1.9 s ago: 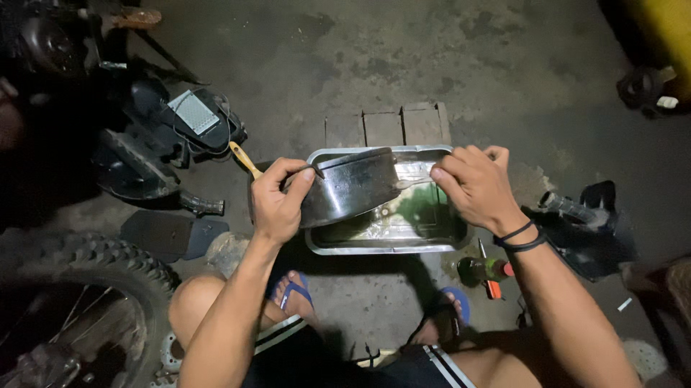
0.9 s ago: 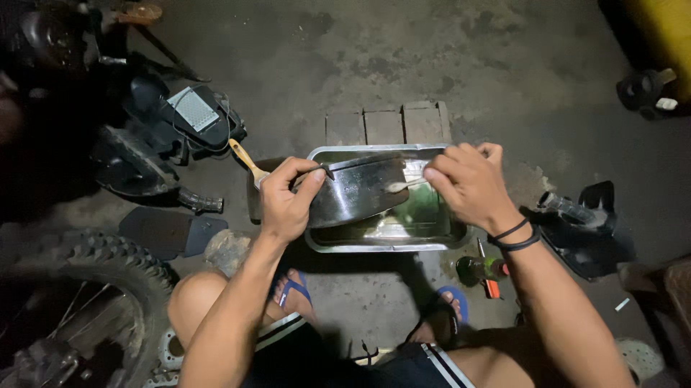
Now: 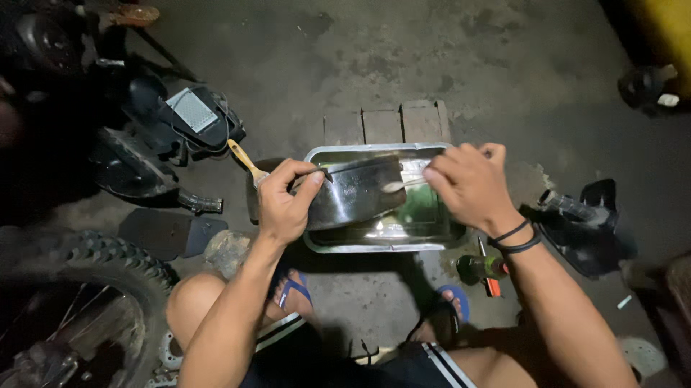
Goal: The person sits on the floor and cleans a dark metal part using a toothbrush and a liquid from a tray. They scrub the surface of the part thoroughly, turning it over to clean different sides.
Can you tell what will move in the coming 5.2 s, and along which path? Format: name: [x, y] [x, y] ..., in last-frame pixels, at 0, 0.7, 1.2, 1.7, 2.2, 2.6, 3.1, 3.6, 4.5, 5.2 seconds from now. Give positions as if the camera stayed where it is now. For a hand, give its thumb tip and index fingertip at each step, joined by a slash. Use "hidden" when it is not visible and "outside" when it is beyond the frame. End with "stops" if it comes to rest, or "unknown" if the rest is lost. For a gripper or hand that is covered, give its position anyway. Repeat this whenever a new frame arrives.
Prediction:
dark rusty metal part: [350, 191] [350, 192] [348, 188] [354, 191] [353, 186] [355, 190] [360, 195] [356, 187] [360, 177] [366, 181]
white toothbrush: [413, 182] [418, 189] [424, 179] [420, 187] [421, 179] [425, 173] [399, 181] [411, 188] [442, 166] [438, 167]
left hand: [319, 171]/[319, 175] [317, 171]/[319, 176] [318, 167]/[318, 173] [324, 170]/[324, 173] [324, 166]/[326, 172] [326, 170]/[325, 175] [336, 175]/[335, 177] [320, 165]/[324, 170] [297, 159]/[306, 167] [312, 178]/[320, 155]
right hand: [427, 172]/[442, 183] [428, 178]/[444, 186] [438, 170]/[453, 181] [432, 179]/[447, 186] [434, 173]/[448, 180] [439, 165]/[456, 172] [418, 171]/[430, 177] [424, 179]/[439, 189] [420, 209]/[434, 146] [405, 212]/[431, 146]

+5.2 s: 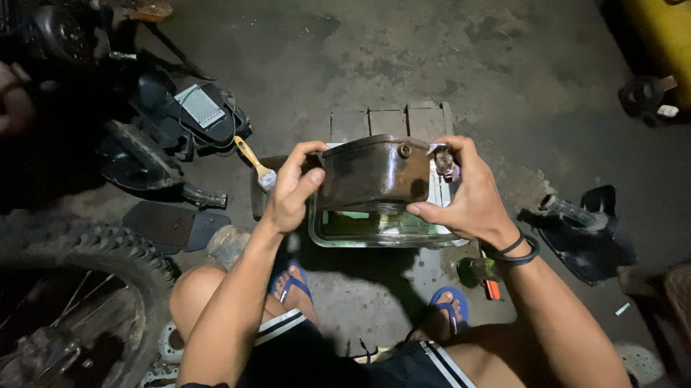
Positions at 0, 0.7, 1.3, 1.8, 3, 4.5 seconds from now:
dark rusty metal part: [373, 175] [352, 172] [359, 173] [370, 173] [371, 176] [374, 180]
white toothbrush: [444, 162] [402, 197] [440, 175] [419, 174] [419, 177] [413, 188]
left hand: [320, 171]/[327, 148] [333, 156]/[321, 158] [342, 147]/[328, 164] [358, 144]/[340, 169] [367, 148]/[340, 171] [382, 156]/[347, 173]
right hand: [411, 206]/[437, 142] [408, 200]/[419, 202] [456, 177]/[467, 177] [430, 174]/[435, 174] [434, 174]/[442, 174] [426, 181]/[441, 182]

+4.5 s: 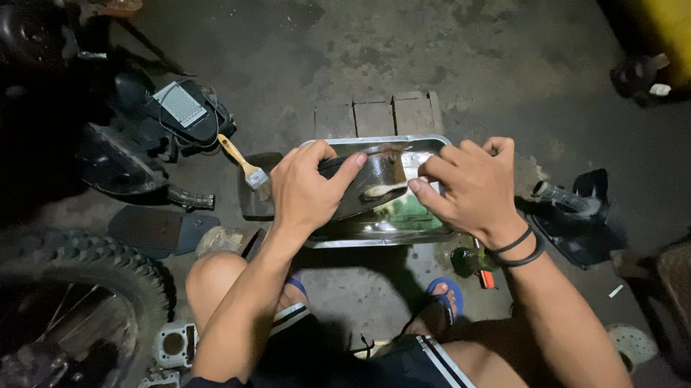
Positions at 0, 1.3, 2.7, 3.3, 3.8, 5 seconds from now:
dark rusty metal part: [356, 180] [357, 181] [332, 178] [344, 198] [338, 197] [354, 197]
white toothbrush: [397, 186] [409, 171] [414, 187] [400, 169] [411, 170] [408, 167]
left hand: [363, 155]/[329, 174] [345, 150]/[323, 176] [308, 150]/[299, 171] [341, 172]/[316, 183] [337, 172]/[310, 181] [357, 169]/[327, 180]
right hand: [411, 179]/[427, 179] [417, 171]/[425, 171] [425, 188]/[436, 185] [413, 173]/[415, 171] [423, 173]/[428, 169] [418, 172]/[423, 169]

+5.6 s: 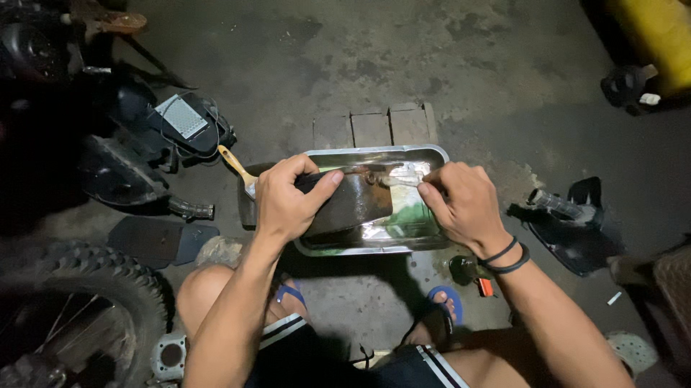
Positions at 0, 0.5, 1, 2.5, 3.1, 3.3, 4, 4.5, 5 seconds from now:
white toothbrush: [410, 183] [415, 175] [410, 174] [431, 182] [428, 182] [415, 184] [404, 187] [401, 188] [397, 186]
left hand: [338, 173]/[310, 188] [335, 171]/[311, 185] [338, 172]/[315, 186] [329, 174]/[301, 190] [328, 172]/[300, 188] [334, 171]/[306, 191] [347, 185]/[314, 196] [349, 183]/[315, 195] [341, 180]/[309, 193]
right hand: [423, 186]/[430, 184] [426, 177]/[433, 173] [420, 176]/[424, 172] [436, 183]/[451, 178] [443, 191]/[455, 188] [427, 202]/[430, 194] [408, 205]/[416, 211] [403, 212]/[407, 214] [405, 208]/[406, 212]

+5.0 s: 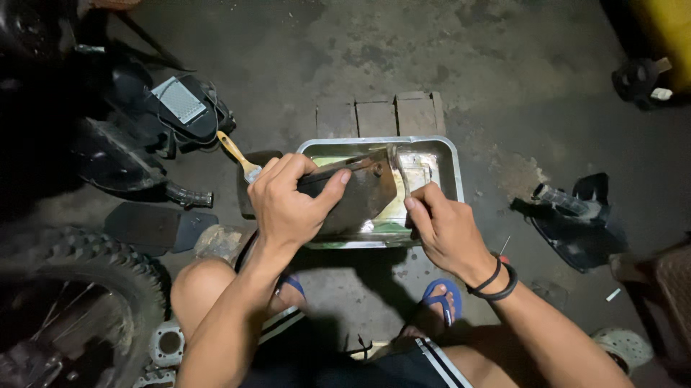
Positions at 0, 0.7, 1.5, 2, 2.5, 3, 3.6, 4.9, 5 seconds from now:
dark rusty metal part: [348, 194] [339, 187] [333, 183] [336, 183] [341, 187] [331, 186] stops
white toothbrush: [404, 179] [386, 204] [414, 197] [411, 173] [402, 167] [404, 164] [400, 162] stops
left hand: [347, 172]/[313, 185] [324, 162]/[300, 179] [316, 159]/[293, 180] [309, 151]/[301, 177] [320, 154]/[309, 177] [311, 154]/[301, 176] [305, 152]/[297, 177] [302, 155]/[296, 181] [304, 157]/[298, 182]
right hand: [411, 202]/[412, 206] [399, 202]/[393, 203] [430, 212]/[422, 194] [420, 185]/[411, 170] [411, 176]/[402, 165] [412, 172]/[403, 162] [411, 176]/[402, 164] [410, 171]/[402, 160] [404, 177]/[398, 166]

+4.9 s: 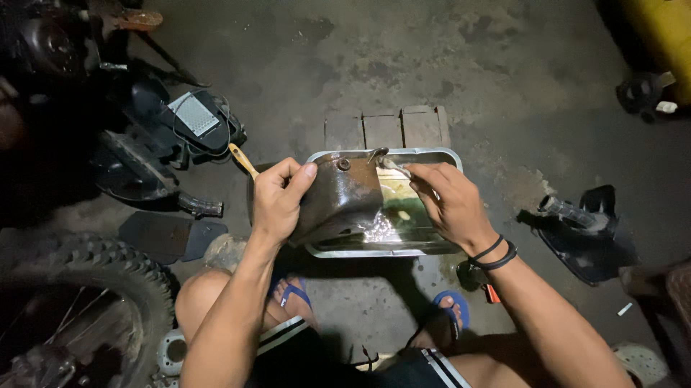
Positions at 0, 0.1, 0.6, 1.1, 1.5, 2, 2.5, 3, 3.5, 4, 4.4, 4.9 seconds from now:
white toothbrush: [405, 171] [402, 174] [402, 173] [402, 173] [409, 171] [419, 197] [403, 189] [410, 187] [408, 189] [412, 182] [406, 186] [406, 185]
left hand: [311, 166]/[304, 190] [313, 168]/[306, 192] [314, 166]/[307, 190] [314, 165]/[306, 192] [307, 161]/[298, 189] [294, 159]/[290, 185] [310, 168]/[304, 189] [316, 163]/[308, 183] [320, 163]/[312, 185] stops
right hand: [414, 181]/[407, 171] [409, 187]/[403, 176] [408, 185]/[404, 174] [409, 185]/[403, 173] [416, 184]/[410, 172] [428, 207]/[422, 199] [418, 197]/[408, 186] [425, 191]/[414, 183] [421, 192]/[408, 184] [420, 189]/[413, 179] [410, 193]/[403, 184] [411, 189]/[401, 181]

